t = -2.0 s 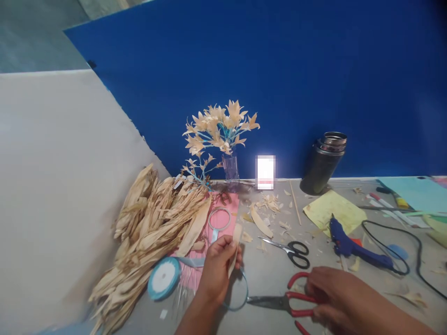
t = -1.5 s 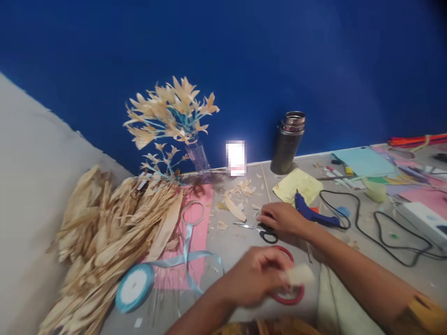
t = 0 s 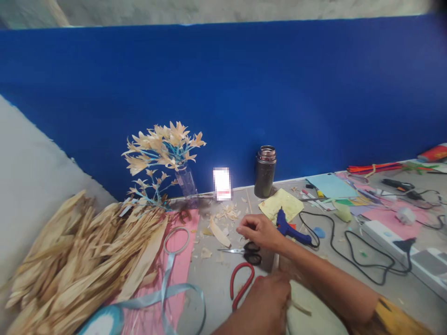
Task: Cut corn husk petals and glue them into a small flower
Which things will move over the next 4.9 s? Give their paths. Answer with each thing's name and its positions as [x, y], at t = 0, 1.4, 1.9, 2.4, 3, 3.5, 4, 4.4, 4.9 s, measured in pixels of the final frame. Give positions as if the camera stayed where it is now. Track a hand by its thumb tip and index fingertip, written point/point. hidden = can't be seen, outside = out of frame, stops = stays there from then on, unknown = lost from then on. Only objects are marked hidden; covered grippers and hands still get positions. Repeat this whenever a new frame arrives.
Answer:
small black-handled scissors: [244, 251] [232, 254] [233, 257] [236, 255] [236, 237] [244, 224] [236, 233] [237, 236] [224, 255]
pale corn husk piece: [276, 263] [206, 253] [208, 254] [203, 244] [233, 256] [231, 244] [224, 253] [224, 247] [208, 245]
left hand: [287, 308]/[299, 300] [208, 245]/[206, 255] [208, 248]/[207, 256] [212, 236]/[210, 243] [240, 257]/[234, 262] [227, 252]/[228, 250] [224, 255]/[223, 256] [227, 251]/[224, 251] [210, 244]/[206, 248]
right hand: [236, 228]/[246, 235] [237, 269]/[242, 264] [237, 270]/[246, 264] [245, 259]/[248, 262] [231, 258]/[234, 247] [232, 238]/[236, 234] [226, 253]/[230, 245] [224, 253]/[231, 247] [224, 263]/[228, 277]

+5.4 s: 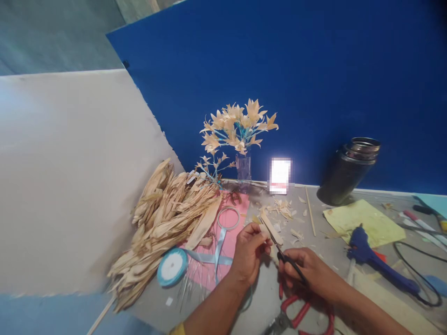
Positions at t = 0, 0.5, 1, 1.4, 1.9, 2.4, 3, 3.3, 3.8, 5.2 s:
small black-handled scissors: [281, 254] [282, 255] [300, 235] [296, 239] [288, 260] [290, 263] [290, 260] [290, 259] [297, 241] [286, 260]
pale corn husk piece: [267, 235] [265, 235] [282, 250] [281, 244] [267, 238] [267, 238] [266, 236] [267, 235] [279, 247] [270, 243]
left hand: [269, 235]/[263, 236] [268, 234]/[263, 237] [287, 251]/[278, 254] [279, 245]/[275, 246] [267, 237]/[263, 238] [267, 237]/[262, 239] [267, 234]/[261, 238] [268, 233]/[262, 238] [277, 241]/[273, 246] [273, 242]/[268, 244]
right hand: [281, 264]/[289, 279] [278, 266]/[295, 282] [288, 252]/[286, 244] [287, 251]/[288, 254] [290, 273]/[297, 288] [288, 276]/[306, 288] [288, 276]/[308, 287] [285, 271]/[308, 286] [290, 254]/[289, 257] [282, 275]/[301, 288]

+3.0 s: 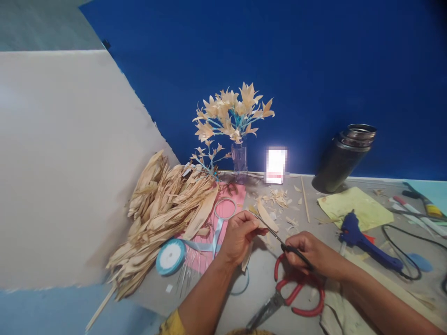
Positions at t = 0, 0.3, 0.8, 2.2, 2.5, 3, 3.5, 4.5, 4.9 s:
small black-handled scissors: [284, 246] [284, 244] [292, 227] [281, 245] [281, 246] [282, 243] [281, 244] [300, 227] [301, 225]
pale corn husk piece: [261, 224] [262, 223] [274, 233] [265, 230] [265, 231] [264, 228] [265, 228] [279, 240] [280, 235]
left hand: [262, 222]/[256, 226] [263, 221]/[257, 226] [272, 228]/[268, 233] [268, 229]/[263, 232] [267, 230]/[263, 232] [267, 229]/[261, 230] [269, 228]/[262, 231] [284, 244]/[276, 242] [284, 240]/[278, 237]
right hand: [282, 260]/[301, 269] [279, 256]/[301, 268] [284, 240]/[284, 243] [277, 259]/[294, 270] [277, 259]/[295, 269] [280, 255]/[293, 270] [280, 255]/[290, 271] [282, 240]/[286, 234] [283, 234]/[285, 231]

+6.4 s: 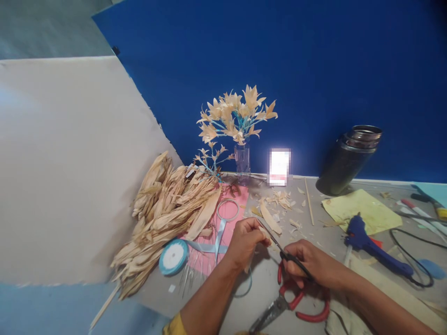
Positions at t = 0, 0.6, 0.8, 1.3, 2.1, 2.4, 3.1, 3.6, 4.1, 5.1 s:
small black-handled scissors: [284, 253] [283, 248] [283, 249] [283, 249] [301, 230] [297, 232] [312, 214] [309, 214] [292, 232] [285, 251]
pale corn husk piece: [265, 232] [265, 227] [265, 228] [265, 229] [282, 239] [282, 243] hidden hidden hidden hidden
pale corn husk strip: hidden hidden hidden hidden hidden hidden [250, 255] [263, 253] [278, 251] [266, 237]
left hand: [265, 239]/[264, 237] [266, 228]/[262, 229] [266, 228]/[262, 230] [265, 229]/[261, 230] [279, 231]/[275, 243] [287, 238]/[279, 242] [249, 216]/[250, 219] [249, 259]/[250, 261] [273, 249]/[273, 256] [267, 236]/[264, 241]
right hand: [280, 270]/[297, 279] [279, 261]/[290, 274] [278, 263]/[290, 276] [277, 260]/[292, 277] [284, 241]/[288, 237] [281, 246]/[285, 241] [296, 218]/[300, 223] [293, 220]/[298, 225] [284, 246]/[282, 237] [286, 270]/[301, 265]

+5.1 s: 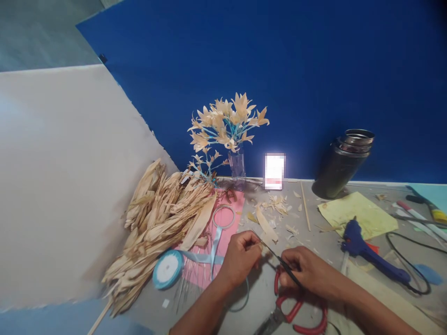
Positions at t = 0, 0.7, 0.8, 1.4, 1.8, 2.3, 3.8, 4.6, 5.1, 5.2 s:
small black-handled scissors: [281, 261] [281, 265] [282, 264] [292, 240] [291, 248] [297, 242] [297, 253] [302, 236] [283, 261] [282, 261]
pale corn husk strip: [261, 247] [260, 250] [264, 245] [279, 251] [282, 256] [282, 256] [281, 254] [280, 249] [261, 242] [260, 242]
left hand: [263, 247]/[260, 252] [264, 245]/[260, 250] [265, 248]/[261, 252] [279, 257]/[277, 264] [278, 259]/[282, 267] [277, 254]/[279, 261] [281, 257]/[278, 261] [281, 250]/[276, 252] [260, 242]/[255, 245] [259, 242]/[254, 245]
right hand: [283, 281]/[297, 276] [280, 284]/[299, 283] [282, 281]/[299, 283] [283, 257]/[280, 247] [287, 257]/[287, 254] [286, 251]/[289, 248] [287, 253]/[286, 249] [283, 246]/[288, 242] [288, 278]/[289, 289] [286, 281]/[290, 292]

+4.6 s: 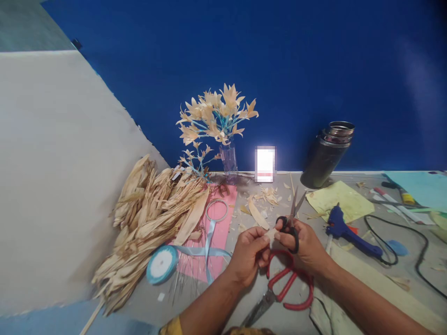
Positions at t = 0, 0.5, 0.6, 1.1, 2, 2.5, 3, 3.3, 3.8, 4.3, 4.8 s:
small black-handled scissors: [290, 223] [273, 247] [272, 247] [275, 249] [289, 222] [282, 226] [267, 242] stops
pale corn husk strip: [270, 236] [252, 231] [251, 231] [250, 232] [267, 235] [267, 237] [259, 235] stops
left hand: [271, 237]/[266, 240] [251, 231]/[246, 234] [251, 232]/[246, 234] [251, 232]/[246, 236] [266, 237]/[261, 238] [269, 239]/[262, 240] [258, 229]/[252, 232] stops
right hand: [273, 233]/[278, 229] [277, 261]/[279, 272] [275, 263]/[280, 274] [272, 265]/[287, 273] [271, 236]/[275, 229] [270, 237]/[274, 240] [259, 253]/[272, 264] [259, 253]/[271, 264] [258, 254]/[274, 265] [259, 255]/[271, 265] [260, 254]/[274, 268]

